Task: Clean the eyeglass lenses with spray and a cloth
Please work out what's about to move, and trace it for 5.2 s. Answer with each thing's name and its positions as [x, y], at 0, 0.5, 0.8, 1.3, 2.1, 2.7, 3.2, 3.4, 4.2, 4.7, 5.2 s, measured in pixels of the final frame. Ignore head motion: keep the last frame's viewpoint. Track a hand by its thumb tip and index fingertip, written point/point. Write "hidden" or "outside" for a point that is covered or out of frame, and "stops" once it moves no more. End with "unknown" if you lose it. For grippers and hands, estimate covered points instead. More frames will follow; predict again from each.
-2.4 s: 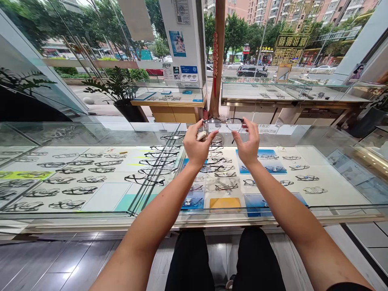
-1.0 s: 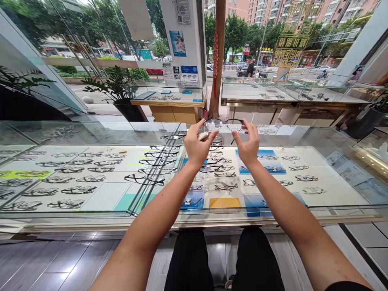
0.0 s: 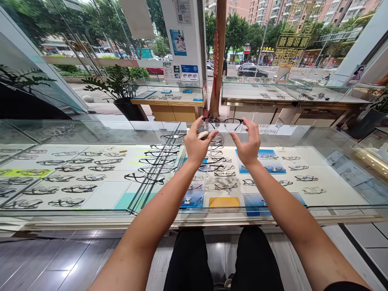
black-framed eyeglasses: [222, 124] [222, 123] [221, 123] [220, 123] [223, 127] [222, 125] [223, 129] [222, 129] [227, 135] [228, 126] [220, 129]
beige cleaning cloth: [203, 135] [202, 135] [202, 135] [201, 135] [204, 136] [203, 136] [209, 137] [210, 138] [209, 138] [208, 138] [212, 140]
left hand: [218, 132]/[204, 117] [218, 132]/[201, 116] [218, 131]/[201, 116] [217, 131]/[200, 116] [219, 132]/[205, 118] [219, 133]/[204, 117] [224, 136]/[213, 118] [227, 139]/[217, 120] [227, 142]/[217, 127] [223, 134]/[216, 130] [230, 137]/[225, 140]
right hand: [231, 132]/[240, 116] [230, 133]/[239, 116] [229, 132]/[238, 118] [230, 132]/[238, 117] [244, 123]/[242, 125] [243, 123]/[241, 125] [236, 128]/[233, 129] [231, 132]/[230, 135] [231, 135]/[231, 140] [232, 130]/[232, 134] [227, 137]/[222, 135]

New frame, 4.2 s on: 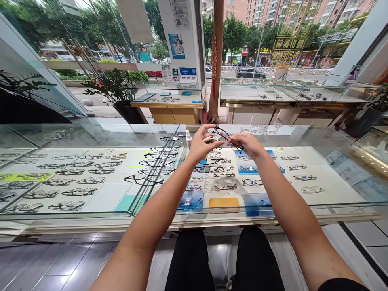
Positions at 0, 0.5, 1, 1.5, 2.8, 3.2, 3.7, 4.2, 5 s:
black-framed eyeglasses: [226, 136] [226, 127] [219, 130] [211, 129] [173, 135] [176, 132] [171, 110] [218, 129] [217, 137]
beige cleaning cloth: [208, 139] [206, 139] [211, 142] [197, 130] hidden hidden [158, 113] [202, 137] [205, 143]
left hand: [225, 143]/[215, 128] [221, 136]/[215, 131] [228, 138]/[223, 141] [207, 131]/[206, 133] [169, 144]/[169, 144] [173, 142]/[173, 141] [166, 117]/[168, 116] [214, 137]/[219, 135] [221, 142]/[216, 144]
right hand: [229, 137]/[229, 141] [230, 131]/[230, 135] [225, 138]/[220, 136] [241, 131]/[245, 140] [244, 142]/[249, 146] [243, 142]/[248, 146] [242, 142]/[247, 146] [231, 131]/[236, 141] [218, 140]/[222, 146]

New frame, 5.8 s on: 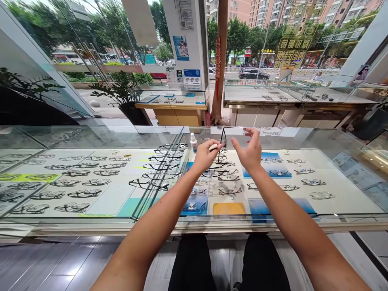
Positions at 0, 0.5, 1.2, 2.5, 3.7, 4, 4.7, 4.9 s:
black-framed eyeglasses: [222, 142] [226, 142] [208, 132] [262, 126] [253, 129] [246, 127] [223, 141] [224, 140]
beige cleaning cloth: [213, 147] [215, 149] [200, 141] [234, 170] [244, 179] stops
small white spray bottle: [193, 142] [193, 142] [193, 142] [193, 142] [194, 140] [203, 137] [211, 146] [211, 146]
left hand: [224, 146]/[221, 150] [227, 147]/[223, 150] [211, 135]/[210, 138] [231, 167]/[234, 148] [198, 143]/[198, 141] [208, 136]/[208, 133] [215, 136]/[215, 148] [215, 135]/[214, 148]
right hand: [233, 139]/[244, 130] [235, 145]/[244, 130] [237, 150]/[234, 136] [242, 134]/[239, 131] [240, 135]/[236, 139] [233, 137]/[232, 143] [223, 147]/[221, 154] [222, 148]/[222, 155]

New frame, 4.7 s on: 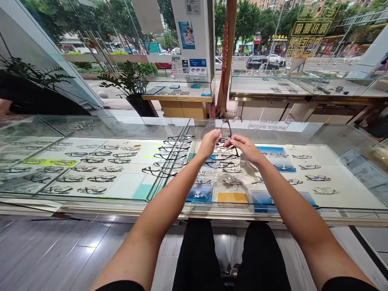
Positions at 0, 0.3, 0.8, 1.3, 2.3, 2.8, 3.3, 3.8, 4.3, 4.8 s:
black-framed eyeglasses: [229, 133] [231, 132] [240, 126] [245, 124] [254, 121] [263, 119] [263, 119] [261, 117] [254, 118] [251, 119]
beige cleaning cloth: [247, 170] [247, 170] [247, 170] [247, 170] [247, 170] [249, 173] [244, 156] [239, 143] [228, 147] [230, 143]
small white spray bottle: [218, 137] [218, 138] [224, 143] [199, 129] [203, 135] stops
left hand: [221, 129]/[220, 140] [221, 127]/[220, 140] [232, 139]/[230, 146] [203, 133]/[203, 130] [202, 131]/[192, 118] [249, 167]/[249, 165] [247, 153]/[239, 153] [231, 137]/[232, 133] [231, 135]/[227, 135] [222, 130]/[226, 130]
right hand: [229, 139]/[227, 146] [228, 140]/[227, 147] [236, 132]/[234, 138] [241, 129]/[240, 134] [248, 124]/[245, 129] [256, 120]/[253, 125] [257, 120]/[253, 125] [257, 119]/[252, 125] [253, 120]/[249, 127] [250, 124]/[247, 130]

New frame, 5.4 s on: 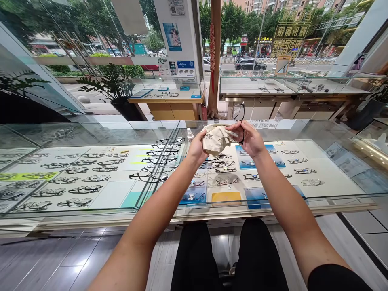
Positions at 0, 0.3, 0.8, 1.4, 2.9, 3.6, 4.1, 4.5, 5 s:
black-framed eyeglasses: [240, 117] [241, 117] [234, 124] [234, 123] [234, 125] [238, 123] stops
beige cleaning cloth: [216, 139] [221, 144] [221, 155] [222, 160] [223, 153] [223, 150] stops
left hand: [208, 129]/[214, 127] [211, 135]/[218, 133] [225, 145]/[226, 145] [224, 143]/[221, 145] [224, 136]/[222, 134] [224, 135]/[217, 138] [220, 136]/[214, 138] [218, 134]/[212, 137] [222, 135]/[215, 138]
right hand: [241, 121]/[237, 128] [242, 119]/[238, 127] [235, 131]/[233, 137] [236, 129]/[233, 135] [228, 130]/[226, 135] [231, 128]/[228, 132] [229, 128]/[227, 133] [233, 125]/[231, 129] [230, 128]/[226, 131]

